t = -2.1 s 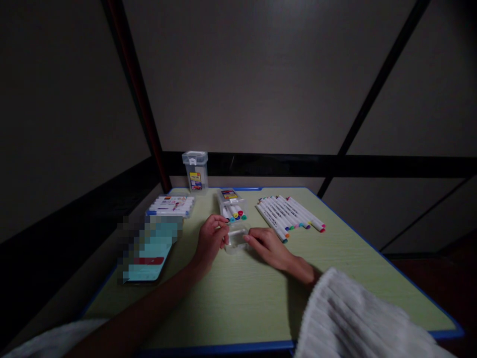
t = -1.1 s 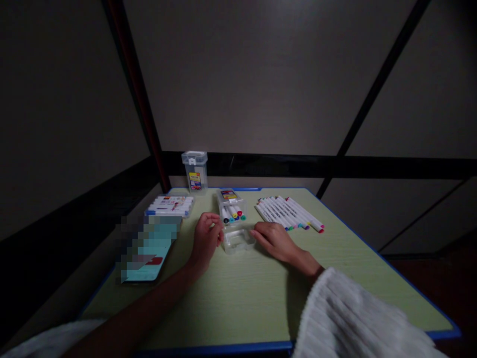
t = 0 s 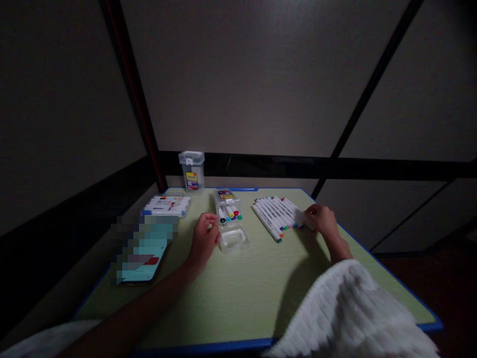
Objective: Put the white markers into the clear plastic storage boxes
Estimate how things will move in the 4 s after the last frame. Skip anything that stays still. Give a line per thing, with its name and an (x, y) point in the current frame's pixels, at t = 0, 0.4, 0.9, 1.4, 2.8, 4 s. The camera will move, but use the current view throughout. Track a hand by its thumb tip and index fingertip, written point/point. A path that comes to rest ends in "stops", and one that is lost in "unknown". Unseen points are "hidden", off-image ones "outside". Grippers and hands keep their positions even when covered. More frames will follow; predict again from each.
white marker with pink ends: hidden hidden (279, 212) (279, 211) (278, 200) (249, 215)
right hand: (307, 213)/(306, 213) (296, 213)/(297, 215) (284, 218)/(287, 220) (285, 220)/(289, 223) (302, 192)/(303, 198) (272, 204)/(274, 210)

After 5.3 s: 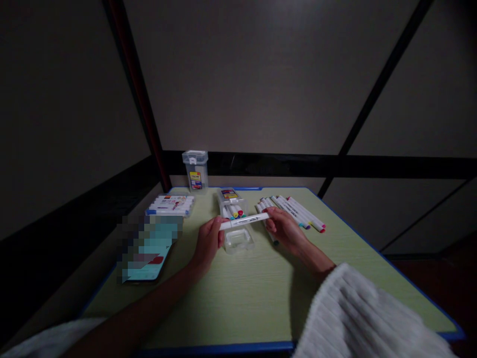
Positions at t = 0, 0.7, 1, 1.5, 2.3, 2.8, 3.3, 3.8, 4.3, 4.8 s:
left hand: (223, 217)/(229, 225) (218, 215)/(224, 226) (220, 217)/(225, 223) (224, 220)/(225, 225) (229, 225)/(229, 227) (227, 223)/(225, 225) (227, 221)/(224, 228) (227, 220)/(222, 233) (225, 218)/(223, 235) (220, 218)/(221, 235)
right hand: (267, 209)/(267, 215) (261, 215)/(260, 217) (262, 214)/(262, 218) (262, 215)/(262, 218) (264, 214)/(264, 217) (264, 213)/(264, 218) (264, 214)/(265, 217) (265, 212)/(266, 219) (263, 212)/(263, 216) (260, 217)/(261, 219)

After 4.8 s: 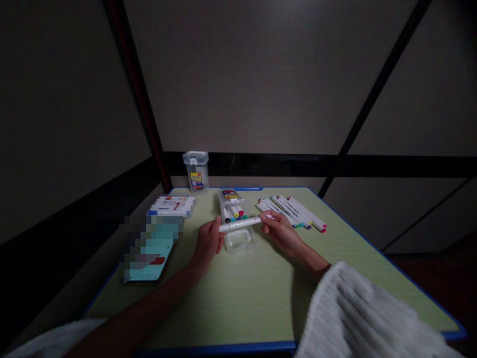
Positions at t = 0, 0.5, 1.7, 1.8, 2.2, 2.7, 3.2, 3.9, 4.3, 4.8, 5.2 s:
left hand: (221, 218)/(222, 235) (224, 220)/(219, 232) (224, 221)/(221, 228) (223, 222)/(221, 228) (221, 219)/(221, 227) (224, 223)/(222, 224) (226, 220)/(221, 229) (226, 219)/(219, 232) (225, 219)/(222, 233) (222, 218)/(225, 237) (222, 218)/(226, 237)
right hand: (261, 217)/(261, 219) (259, 219)/(261, 219) (259, 216)/(266, 228) (259, 216)/(266, 230) (259, 215)/(261, 232) (260, 215)/(262, 234) (260, 215)/(264, 232) (260, 215)/(265, 229) (262, 213)/(264, 224) (265, 212)/(262, 216) (265, 213)/(262, 214)

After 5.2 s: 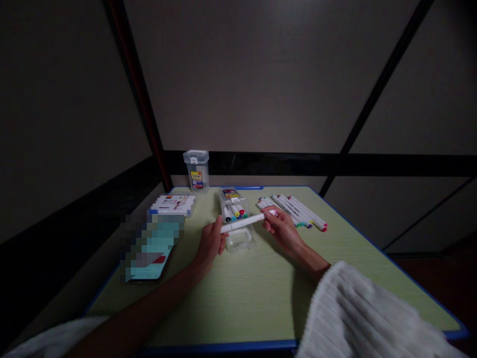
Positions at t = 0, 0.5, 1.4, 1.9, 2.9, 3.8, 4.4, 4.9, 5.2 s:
left hand: (222, 217)/(227, 236) (224, 217)/(227, 235) (232, 223)/(230, 222) (232, 224)/(230, 224) (228, 220)/(225, 234) (232, 224)/(229, 224) (232, 225)/(229, 221) (230, 220)/(233, 224) (229, 219)/(233, 223)
right hand: (266, 212)/(263, 213) (265, 211)/(264, 218) (268, 208)/(272, 226) unknown

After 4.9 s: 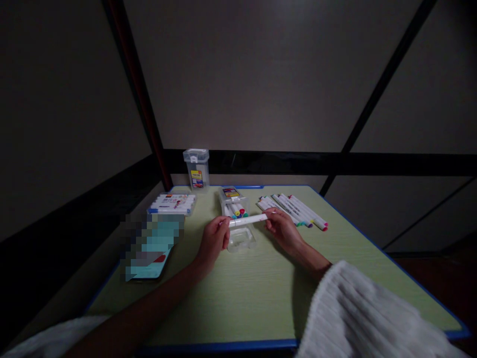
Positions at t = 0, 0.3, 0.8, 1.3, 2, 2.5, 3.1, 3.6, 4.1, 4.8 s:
white marker with pink ends: (247, 220) (248, 221) (248, 221) (247, 220) (248, 218) (246, 218) (247, 220) (246, 220) (244, 216) (244, 229)
left hand: (231, 220)/(234, 223) (230, 218)/(234, 222) (228, 217)/(232, 224) (230, 220)/(232, 223) (230, 223)/(229, 219) (232, 222)/(229, 221) (227, 217)/(230, 225) (228, 217)/(229, 222) (219, 215)/(215, 216) (220, 215)/(217, 216)
right hand: (267, 214)/(267, 215) (268, 216)/(267, 216) (268, 217)/(267, 215) (266, 215)/(266, 215) (266, 215)/(266, 215) (266, 210)/(268, 217) (266, 212)/(267, 217) (269, 215)/(268, 215) (264, 217)/(260, 213) (273, 241)/(249, 229)

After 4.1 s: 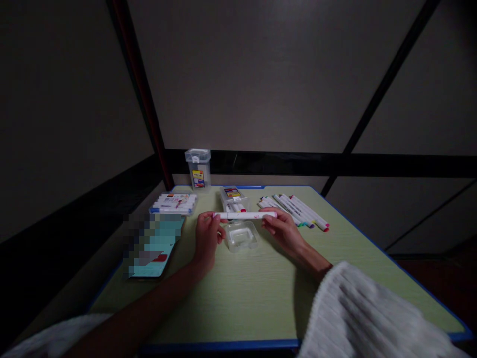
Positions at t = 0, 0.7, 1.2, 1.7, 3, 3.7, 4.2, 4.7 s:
white marker with pink ends: (245, 216) (245, 229) (247, 234) (247, 234) (242, 223) (233, 214) (231, 209) (231, 209)
left hand: (221, 215)/(217, 216) (221, 215)/(218, 216) (230, 217)/(227, 210) (233, 219)/(228, 213) (234, 223)/(231, 219) (234, 224)/(231, 223) (234, 224)/(230, 223) (236, 229)/(233, 228)
right hand: (265, 217)/(261, 213) (274, 241)/(251, 229) (280, 268)/(253, 243) (275, 269)/(254, 243) (257, 242)/(257, 230) (255, 240)/(243, 225) (255, 240)/(246, 226) (271, 217)/(271, 218)

